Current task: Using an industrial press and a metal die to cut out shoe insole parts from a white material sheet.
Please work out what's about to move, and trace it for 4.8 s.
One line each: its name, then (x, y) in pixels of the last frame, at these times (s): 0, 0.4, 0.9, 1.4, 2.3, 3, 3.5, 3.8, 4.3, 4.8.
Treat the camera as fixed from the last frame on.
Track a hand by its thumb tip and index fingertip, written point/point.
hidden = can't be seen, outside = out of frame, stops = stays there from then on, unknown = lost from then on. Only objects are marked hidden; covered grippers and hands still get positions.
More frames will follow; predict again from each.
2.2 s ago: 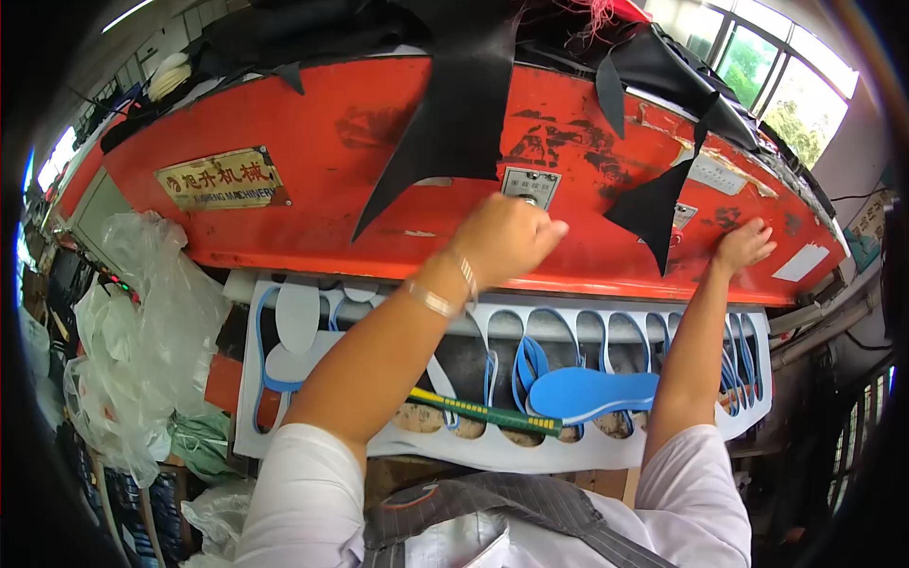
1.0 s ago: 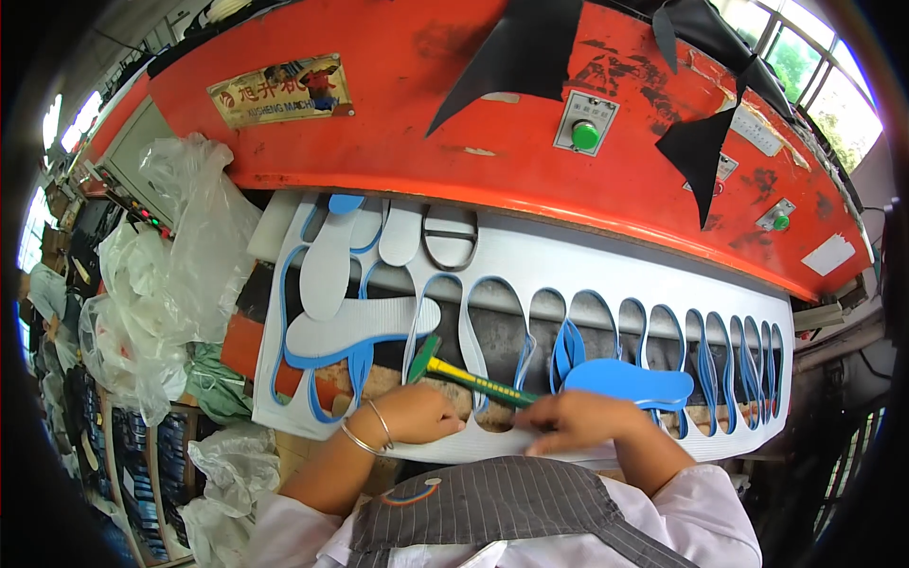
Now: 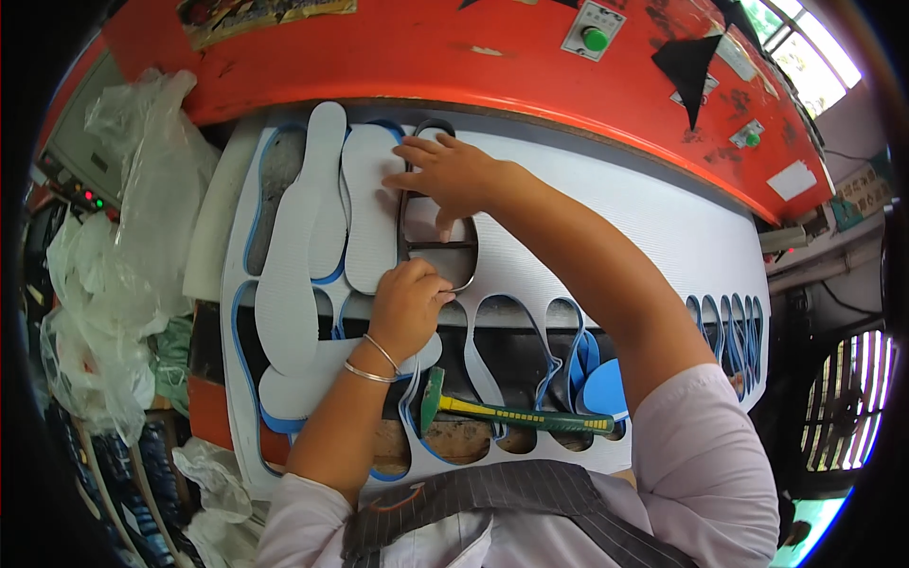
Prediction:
metal insole cutting die: (439, 213) (457, 217) (671, 125) (494, 209) (477, 221) hidden hidden hidden (426, 249) (462, 277)
white and blue material sheet: (504, 291) (504, 291) (504, 291) (504, 291) (518, 310) (568, 301) (524, 292) (520, 282) (519, 394) (519, 394)
left hand: (451, 300)/(445, 292) (470, 288)/(461, 270) (459, 284)/(417, 242) (431, 167)/(438, 141) (420, 176)/(419, 168) (537, 125)/(518, 148) (442, 344)/(419, 354) (447, 340)/(421, 358) (453, 398)/(443, 383) (482, 361)/(473, 361)
right hand: (441, 222)/(388, 190) (445, 218)/(409, 192) (627, 56)/(610, 47) (519, 185)/(519, 166) (466, 309)/(484, 237) (768, 171)/(780, 186) (548, 415)/(547, 364) (541, 372)/(543, 347) (560, 431)/(549, 394) (492, 350)/(487, 345)

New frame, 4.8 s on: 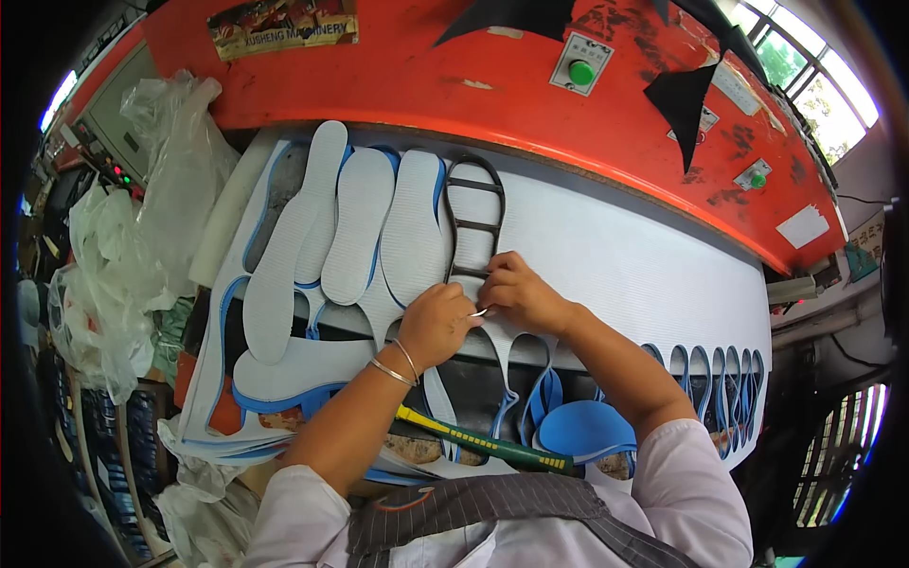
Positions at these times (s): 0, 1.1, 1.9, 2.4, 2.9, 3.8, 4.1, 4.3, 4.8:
metal insole cutting die: (473, 234) (636, 166) (526, 230) (529, 247) (498, 252) hidden hidden hidden (476, 261)
white and blue material sheet: (497, 319) (497, 319) (497, 319) (497, 319) (531, 328) (524, 341) (513, 333) (505, 316) (504, 361)
left hand: (481, 313)/(473, 312) (469, 294)/(446, 258) (481, 176)/(480, 157) (479, 279)/(491, 248) (442, 260)/(453, 234) (459, 323)/(430, 336) (459, 376)/(430, 384) (459, 363)/(432, 370) (484, 366)/(466, 357)
right hand: (492, 309)/(488, 302) (578, 120)/(578, 119) (525, 293)/(547, 216) (528, 341)/(550, 275) (494, 313)/(511, 245) (642, 346)/(647, 323) (562, 415)/(583, 384) (563, 394)/(587, 367) (538, 387)/(546, 358)

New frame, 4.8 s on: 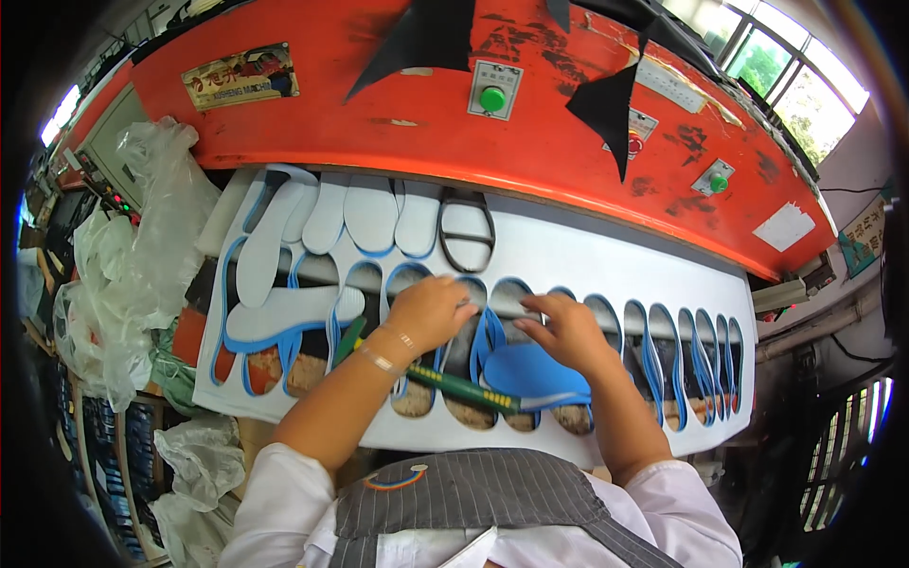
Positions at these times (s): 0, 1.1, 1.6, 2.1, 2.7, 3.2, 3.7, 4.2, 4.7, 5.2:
metal insole cutting die: (466, 230) (463, 249) (595, 201) (593, 297) (511, 259) (510, 263) (506, 297) stops
white and blue material sheet: (490, 291) (490, 291) (490, 291) (490, 291) (490, 291) (490, 291) (490, 291) (490, 291) (500, 325) (489, 317)
left hand: (475, 312)/(461, 307) (468, 307)/(459, 284) (453, 292)/(434, 274) (452, 213)/(456, 189) (472, 221)/(478, 199) (475, 219)/(478, 205) (450, 270)/(451, 253) (480, 194)/(449, 219) (466, 405)/(450, 398) (462, 435)/(439, 431)
right hand: (518, 327)/(525, 306) (449, 248)/(427, 229) (603, 176)/(608, 164) (586, 348)/(609, 289) (502, 329)/(517, 279) (506, 330)/(519, 277) (573, 320)/(602, 274) (797, 270)/(797, 258) (547, 434)/(574, 407) (544, 449)/(556, 433)

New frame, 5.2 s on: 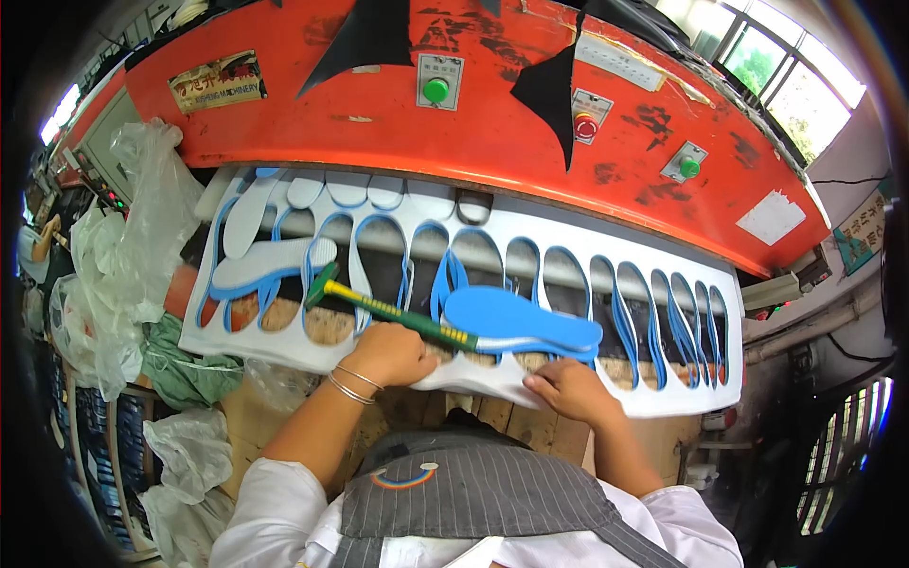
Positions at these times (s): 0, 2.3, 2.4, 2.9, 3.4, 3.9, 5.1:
metal insole cutting die: (474, 206) (639, 208) (613, 247) (609, 288) (520, 246) (516, 251) hidden
white and blue material sheet: (469, 270) (507, 350) stops
left hand: (434, 364)/(411, 365) (468, 282)/(451, 265) (474, 262)/(458, 250) (490, 218)/(487, 199) (487, 272)/(489, 250) (483, 270)/(487, 251) (541, 356)/(528, 358)
right hand: (524, 385)/(538, 382) (646, 191)/(642, 177) (619, 219)/(621, 217) (610, 363)/(616, 313) (525, 314)/(534, 267) (519, 314)/(529, 269) (611, 357)/(615, 341)

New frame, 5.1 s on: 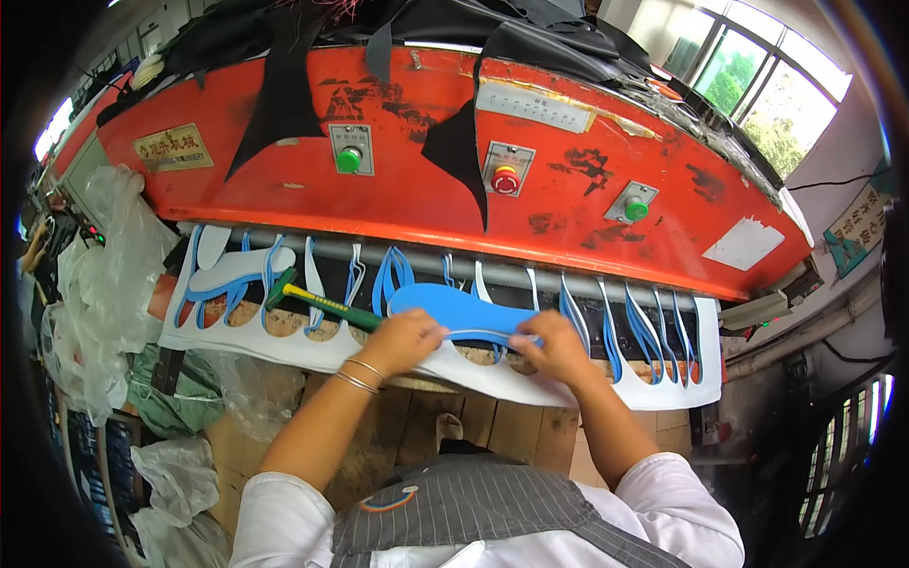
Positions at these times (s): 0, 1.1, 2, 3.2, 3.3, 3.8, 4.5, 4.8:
metal insole cutting die: hidden (451, 237) (463, 225) (586, 277) (595, 277) (510, 247) (471, 249) (475, 248)
left hand: (443, 334)/(437, 335) (450, 305)/(445, 295) (449, 299)/(447, 293) (467, 227)/(469, 213) (465, 229)/(472, 215) (463, 237)/(469, 221) stops
right hand: (516, 341)/(526, 326) (461, 306)/(460, 297) (454, 275)/(450, 264) (582, 294)/(595, 277) (574, 349)/(586, 307) (544, 331)/(534, 287) (480, 325)/(497, 280) (479, 323)/(496, 281)

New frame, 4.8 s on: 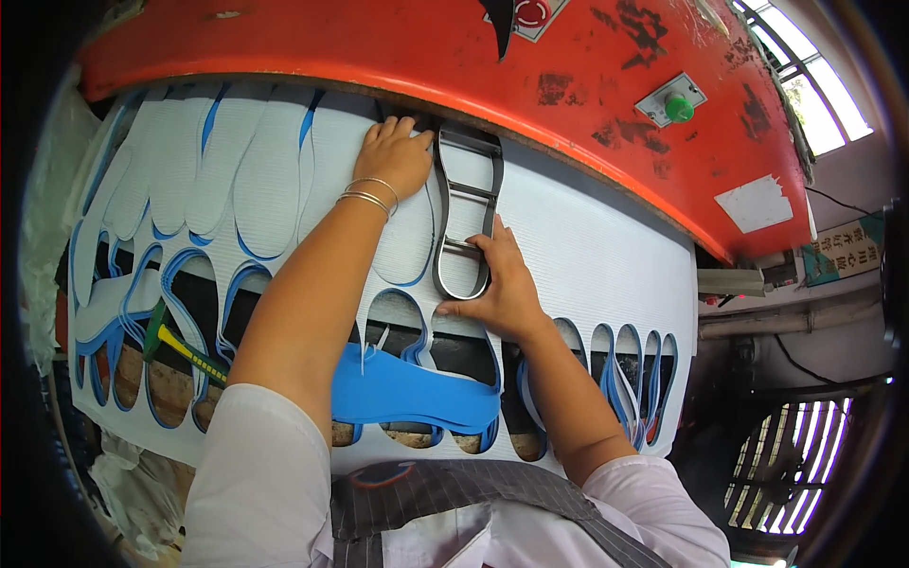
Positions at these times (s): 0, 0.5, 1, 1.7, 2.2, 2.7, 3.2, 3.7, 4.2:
metal insole cutting die: (466, 210) (643, 211) (643, 211) (643, 211) (643, 211) (494, 176) (462, 170) (596, 191) (657, 272)
white and blue material sheet: (419, 291) (419, 291) (419, 291) (422, 203) (432, 261) stops
left hand: (420, 150)/(426, 134) (444, 179)/(435, 169) outside (528, 346)/(491, 344) (523, 322)/(509, 305) (480, 275)/(476, 263) (451, 269)/(450, 259) (471, 256)/(444, 198) (545, 222)/(554, 192)
right hand: (442, 311)/(473, 241) (564, 270)/(607, 199) (736, 140)/(734, 144) (585, 361)/(601, 350) (592, 358)/(595, 332) (487, 275)/(490, 267) (455, 185)/(427, 163) (550, 163)/(543, 147) (635, 236)/(641, 227)

